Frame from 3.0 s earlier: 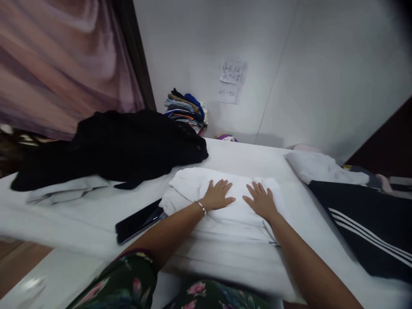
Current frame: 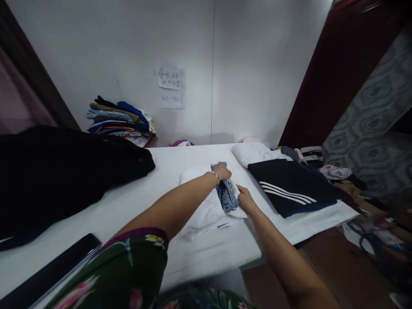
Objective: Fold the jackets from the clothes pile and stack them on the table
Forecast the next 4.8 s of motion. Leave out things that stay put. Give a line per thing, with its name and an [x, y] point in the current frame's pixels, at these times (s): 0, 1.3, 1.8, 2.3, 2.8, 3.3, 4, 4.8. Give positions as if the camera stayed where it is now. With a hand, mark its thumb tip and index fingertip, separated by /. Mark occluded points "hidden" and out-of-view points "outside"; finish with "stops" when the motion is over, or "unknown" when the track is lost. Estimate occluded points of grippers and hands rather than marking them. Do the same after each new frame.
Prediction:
right hand: [230, 191]/[225, 187] [235, 195]/[236, 185] [240, 210]/[241, 213] [251, 198]/[251, 204] [248, 202]/[249, 204] [236, 187]/[240, 190] [230, 186]/[229, 179] [218, 181]/[223, 172]

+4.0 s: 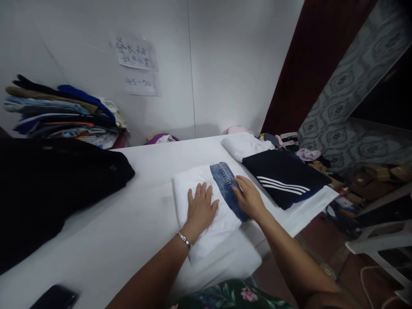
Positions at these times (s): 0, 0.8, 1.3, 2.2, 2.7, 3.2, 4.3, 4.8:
white jacket with denim trim: [207, 203] [210, 205] [192, 207] [194, 210] [191, 212] [191, 206] [190, 209] [193, 210]
left hand: [216, 200]/[211, 186] [192, 196]/[179, 190] [179, 196]/[167, 186] [208, 220]/[206, 203] [204, 217]/[204, 201] [201, 214]/[200, 198] unknown
right hand: [233, 189]/[230, 181] [215, 183]/[218, 172] [204, 189]/[213, 177] [192, 188]/[194, 177] [219, 188]/[226, 178] [225, 190]/[217, 194] [219, 204]/[219, 181] [222, 208]/[220, 182]

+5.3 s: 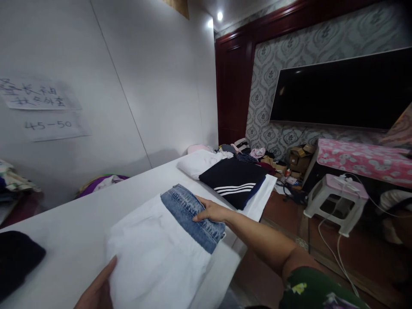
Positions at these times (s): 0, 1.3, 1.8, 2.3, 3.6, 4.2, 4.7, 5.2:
white jacket with denim trim: [161, 253] [235, 172] [232, 176] [231, 178] [236, 177] stops
left hand: [121, 252]/[123, 247] [226, 169]/[221, 172] [221, 176]/[215, 176] [222, 177]/[212, 177] [169, 281]/[172, 273] outside outside outside

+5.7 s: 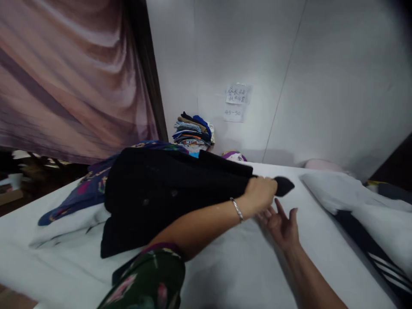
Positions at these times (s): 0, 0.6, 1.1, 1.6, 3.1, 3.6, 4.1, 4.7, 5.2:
black blazer with crest: [171, 193] [201, 207] [210, 205] [216, 207] [286, 128] [279, 187] [275, 230] [260, 244] [264, 245]
left hand: [270, 190]/[273, 191] [260, 190]/[258, 181] [217, 148]/[212, 144] [242, 181]/[236, 173] unknown
right hand: [290, 208]/[271, 201] [291, 209]/[283, 206] [290, 209]/[283, 207] [290, 209]/[282, 207] outside unknown

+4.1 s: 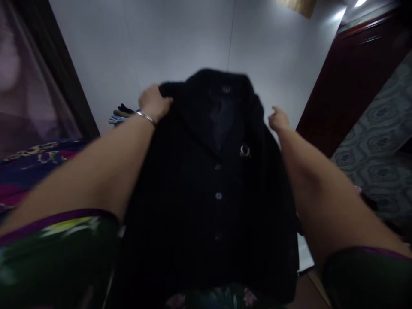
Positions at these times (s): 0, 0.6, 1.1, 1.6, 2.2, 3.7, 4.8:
black blazer with crest: [212, 197] [208, 219] [209, 218] [209, 217] [209, 217] [208, 216] [208, 223]
left hand: [174, 100]/[161, 93] [189, 196]/[187, 190] [184, 200]/[182, 192] [182, 200]/[182, 194] [183, 200]/[181, 192] [177, 184]/[176, 178] [158, 210]/[150, 204]
right hand: [268, 117]/[265, 107] [229, 201]/[226, 194] [247, 199]/[252, 190] [258, 186]/[258, 185] [268, 177]/[269, 170] [227, 202]/[229, 195] [266, 227]/[266, 218]

